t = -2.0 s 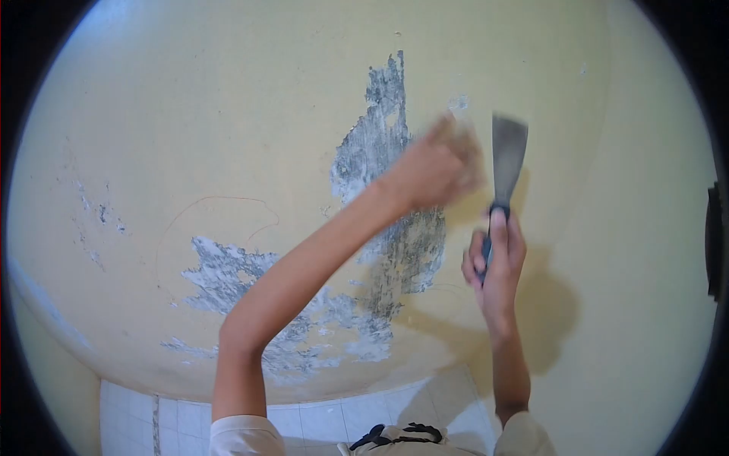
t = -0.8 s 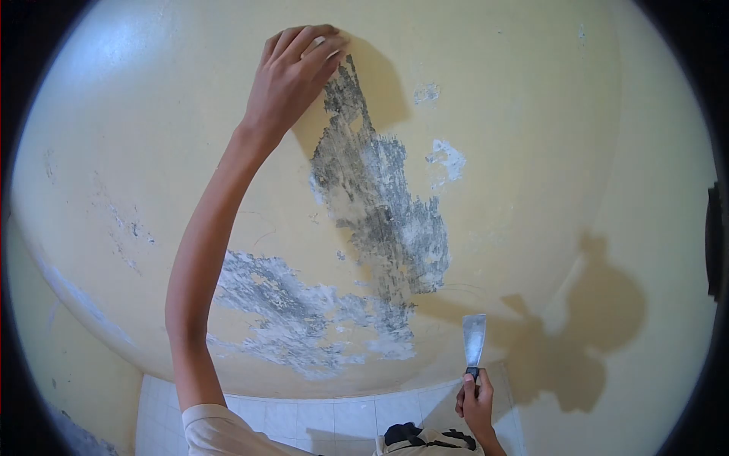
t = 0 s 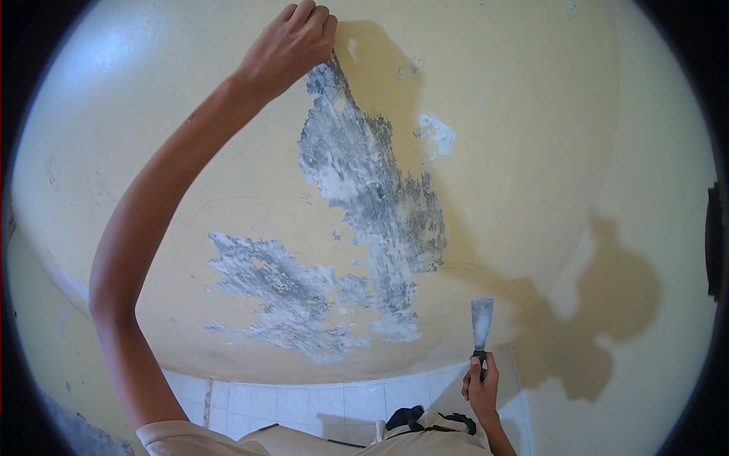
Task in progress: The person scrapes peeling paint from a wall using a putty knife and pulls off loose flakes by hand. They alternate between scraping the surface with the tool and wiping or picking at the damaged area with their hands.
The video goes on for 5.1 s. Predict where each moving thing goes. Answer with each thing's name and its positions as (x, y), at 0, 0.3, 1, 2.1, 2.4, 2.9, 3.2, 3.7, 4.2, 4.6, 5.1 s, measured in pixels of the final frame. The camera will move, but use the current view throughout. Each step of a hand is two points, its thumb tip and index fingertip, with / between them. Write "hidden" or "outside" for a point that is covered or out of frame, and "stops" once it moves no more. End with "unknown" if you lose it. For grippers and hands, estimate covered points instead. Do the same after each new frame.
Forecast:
putty knife with dark handle: (481, 340) (489, 352) (480, 356) (491, 352) (485, 351) (488, 343) (488, 342) (502, 350) (508, 349) (473, 321) (373, 80)
left hand: (305, 42)/(309, 29) (298, 35)/(285, 28) (318, 43)/(316, 35) (319, 31)/(305, 25) (320, 37)/(318, 27) (319, 39)/(322, 27) (313, 41)/(323, 29) (322, 31)/(323, 26) (329, 42)/(337, 11) (312, 29)/outside (349, 30)/(385, 44)
right hand: (473, 358)/(471, 364) (482, 366)/(479, 373) (474, 371)/(472, 378) (484, 370)/(482, 374) (477, 368)/(475, 372) (480, 360)/(478, 366) (481, 357)/(479, 364) (493, 367)/(490, 371) (499, 367)/(497, 372) (470, 340)/(467, 345) (364, 96)/(369, 121)

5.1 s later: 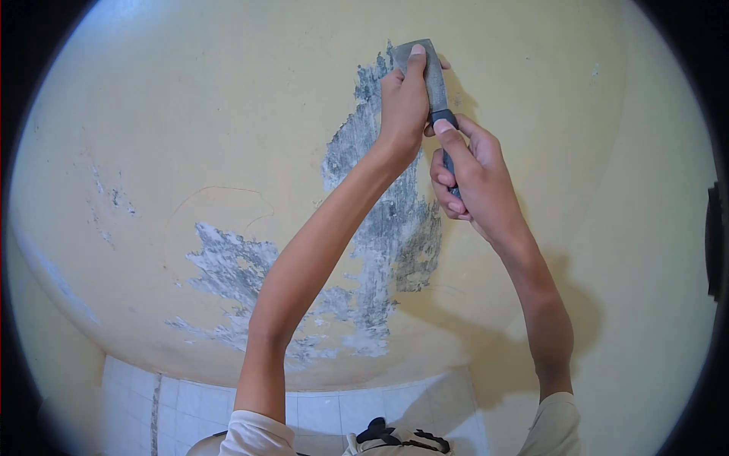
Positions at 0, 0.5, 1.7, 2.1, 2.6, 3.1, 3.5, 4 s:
putty knife with dark handle: (439, 107) (437, 91) (430, 107) (428, 104) (427, 99) (428, 75) (426, 89) (430, 96)
left hand: (425, 51)/(447, 74) (409, 45)/(445, 51) (405, 50)/(438, 56) (407, 45)/(440, 56) (406, 46)/(439, 55) (409, 33)/(442, 44) (406, 40)/(439, 49) (404, 46)/(435, 53)
right hand: (437, 122)/(431, 146) (430, 108)/(430, 131) (422, 112)/(419, 137) (421, 114)/(414, 137) (425, 110)/(417, 132) (422, 77)/(413, 100) (420, 98)/(411, 119) (429, 102)/(420, 123)

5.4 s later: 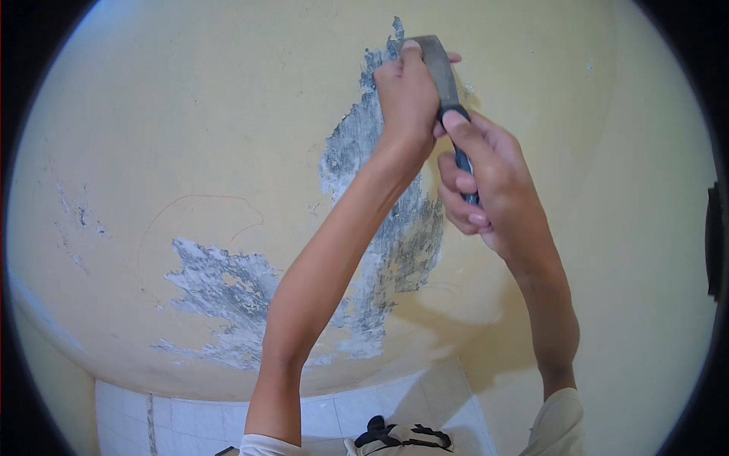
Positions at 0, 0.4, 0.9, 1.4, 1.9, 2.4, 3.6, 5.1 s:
putty knife with dark handle: (450, 105) (454, 118) (456, 114) (451, 84) (503, 338) (450, 277) (415, 147) (422, 193)
left hand: (409, 42)/(456, 65) (417, 57)/(459, 71) (411, 46)/(456, 64) (412, 24)/(446, 35) (482, 223)/(482, 201) (306, 403)/(306, 393) (273, 316)/(213, 303) (409, 130)/(420, 148)
right hand: (459, 109)/(441, 133) (459, 128)/(453, 157) (455, 119)/(450, 147) (456, 87)/(444, 113) (497, 347)/(494, 353) (457, 303)/(460, 275) (416, 206)/(425, 153) (434, 207)/(420, 231)

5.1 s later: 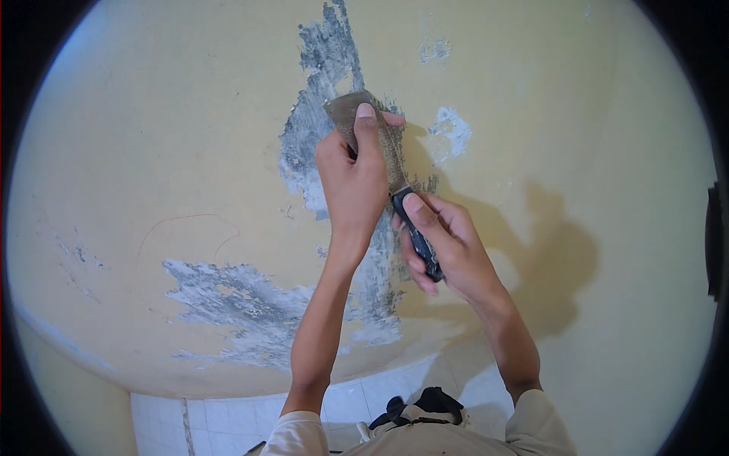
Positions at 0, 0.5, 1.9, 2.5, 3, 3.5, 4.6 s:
putty knife with dark handle: (396, 182) (413, 165) (390, 185) (402, 181) (401, 182) (402, 168) (400, 135)
left hand: (369, 108)/(391, 125) (369, 88)/(403, 113) (361, 111)/(393, 139) (369, 101)/(395, 123) (366, 111)/(399, 140) (364, 98)/(404, 128) (360, 64)/(395, 93)
right hand: (411, 199)/(400, 227) (436, 171)/(430, 213) (406, 211)/(387, 217) (424, 192)/(407, 209) (429, 204)/(406, 219) (435, 186)/(415, 206) (435, 148)/(426, 171)

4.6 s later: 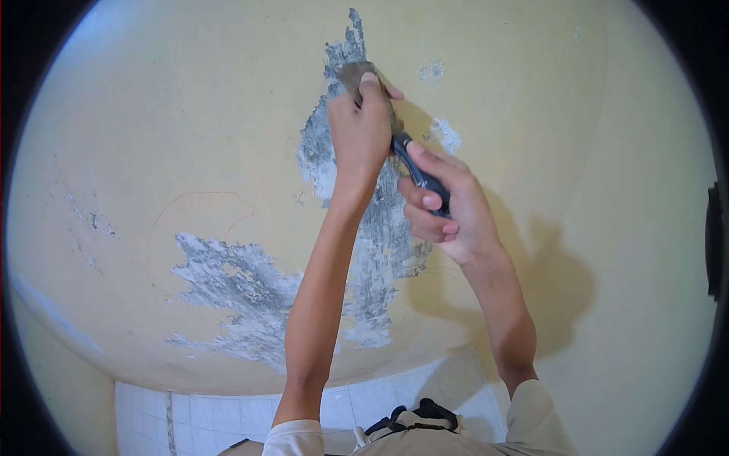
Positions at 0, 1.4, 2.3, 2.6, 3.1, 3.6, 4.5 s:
putty knife with dark handle: (398, 133) (462, 136) (473, 324) (483, 332) (509, 323) (495, 325) (400, 131)
left hand: (372, 79)/(397, 103) (364, 44)/(358, 53) (397, 254)/(423, 234) (376, 66)/(360, 20) (384, 112)/(363, 66) (440, 177)/(432, 147) (366, 70)/(395, 83)
right hand: (422, 141)/(415, 158) (473, 161)/(444, 159) (477, 337)/(470, 341) (487, 338)/(483, 343) (510, 333)/(506, 337) (498, 337)/(492, 340) (422, 137)/(393, 159)

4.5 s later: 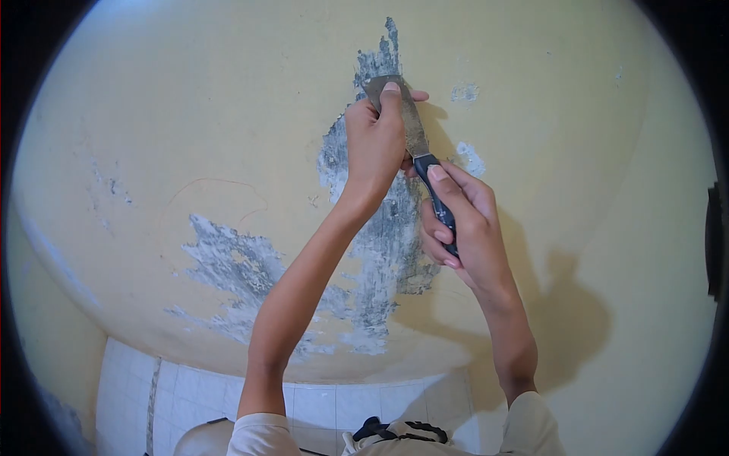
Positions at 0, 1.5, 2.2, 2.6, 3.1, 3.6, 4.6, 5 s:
putty knife with dark handle: (420, 154) (422, 159) (429, 140) (426, 138) (423, 135) (421, 91) (416, 90) (422, 68)
left hand: (396, 85)/(424, 101) (396, 91)/(427, 99) (401, 74)/(436, 86) (397, 64)/(425, 75) (400, 66)/(429, 80) (393, 36)/(424, 51) (388, 27)/(416, 36) (386, 14)/(419, 25)
right hand: (441, 166)/(408, 182) (438, 162)/(411, 177) (444, 152)/(413, 164) (442, 139)/(421, 156) (448, 139)/(423, 157) (444, 99)/(421, 115) (435, 86)/(408, 103) (443, 77)/(414, 91)

